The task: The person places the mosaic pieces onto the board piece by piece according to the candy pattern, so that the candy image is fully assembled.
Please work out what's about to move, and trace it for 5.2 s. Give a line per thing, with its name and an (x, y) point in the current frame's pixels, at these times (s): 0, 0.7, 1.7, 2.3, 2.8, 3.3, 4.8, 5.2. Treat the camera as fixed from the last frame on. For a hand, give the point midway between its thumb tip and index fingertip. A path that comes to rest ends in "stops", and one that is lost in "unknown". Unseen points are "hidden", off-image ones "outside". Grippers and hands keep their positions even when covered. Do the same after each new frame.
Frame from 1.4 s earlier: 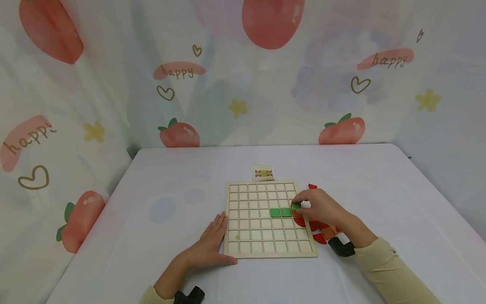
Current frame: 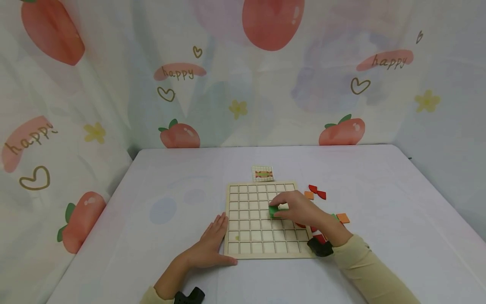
right hand: (280, 211) (271, 214) (272, 216) (272, 215) (275, 214) (274, 215) (286, 211) (293, 210)

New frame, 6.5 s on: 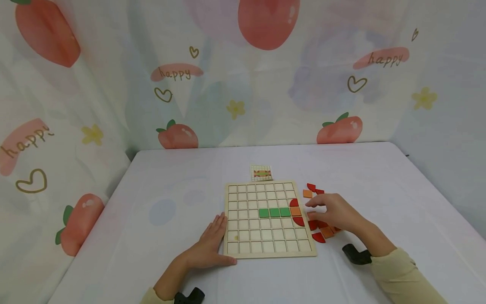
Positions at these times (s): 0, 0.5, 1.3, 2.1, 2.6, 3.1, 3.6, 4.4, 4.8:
green square tile: (331, 216) (331, 216) (330, 215) (328, 213) (328, 211) (328, 212) (328, 211) (309, 207) (301, 206)
right hand: (314, 210) (324, 211) (334, 216) (331, 214) (330, 211) (335, 215) (334, 215) (316, 209) (309, 208)

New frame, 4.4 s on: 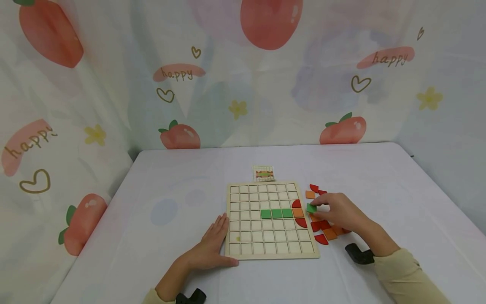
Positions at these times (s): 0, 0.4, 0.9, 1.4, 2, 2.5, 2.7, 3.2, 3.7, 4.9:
green square tile: (311, 209) (304, 208) (296, 208) (287, 208) (278, 209) (270, 210) (267, 211) (261, 212) (258, 213) (255, 215)
right hand: (319, 210) (312, 209) (303, 209) (296, 210) (287, 211) (279, 212) (276, 213) (269, 214) (266, 215) (265, 216)

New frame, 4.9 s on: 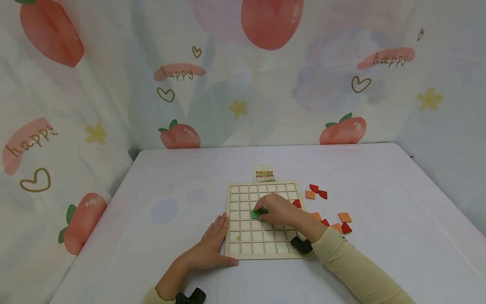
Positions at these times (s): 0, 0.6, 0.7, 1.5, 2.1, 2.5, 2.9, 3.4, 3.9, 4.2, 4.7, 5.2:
right hand: (265, 216) (264, 216) (264, 216) (279, 207) (296, 200) (307, 196) (320, 193) (327, 193) (328, 194) (329, 194) (330, 197) (329, 198)

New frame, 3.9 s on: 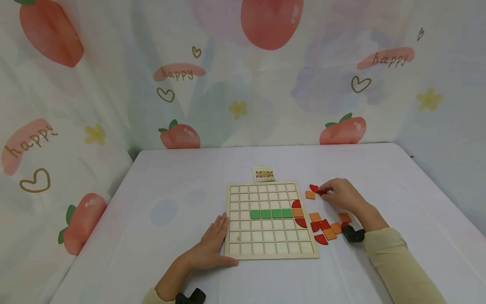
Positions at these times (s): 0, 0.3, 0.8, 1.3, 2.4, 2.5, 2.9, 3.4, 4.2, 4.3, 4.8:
red quarter-circle tile: (322, 192) (323, 192) (324, 196) (325, 197) (325, 201) stops
right hand: (328, 194) (329, 194) (330, 197) (329, 198) (331, 203) (331, 203) stops

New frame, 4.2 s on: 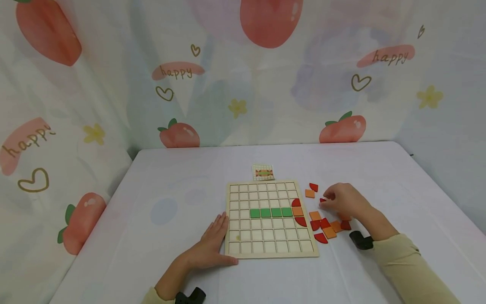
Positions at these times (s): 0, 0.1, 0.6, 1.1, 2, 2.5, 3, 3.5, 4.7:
red quarter-circle tile: (323, 200) (323, 202) (324, 203) (323, 203) (321, 203) (314, 198) (304, 199) (295, 199) (286, 200)
right hand: (328, 203) (328, 201) (327, 202) (327, 203) (325, 203) (318, 198) (309, 199) (300, 199) (290, 200)

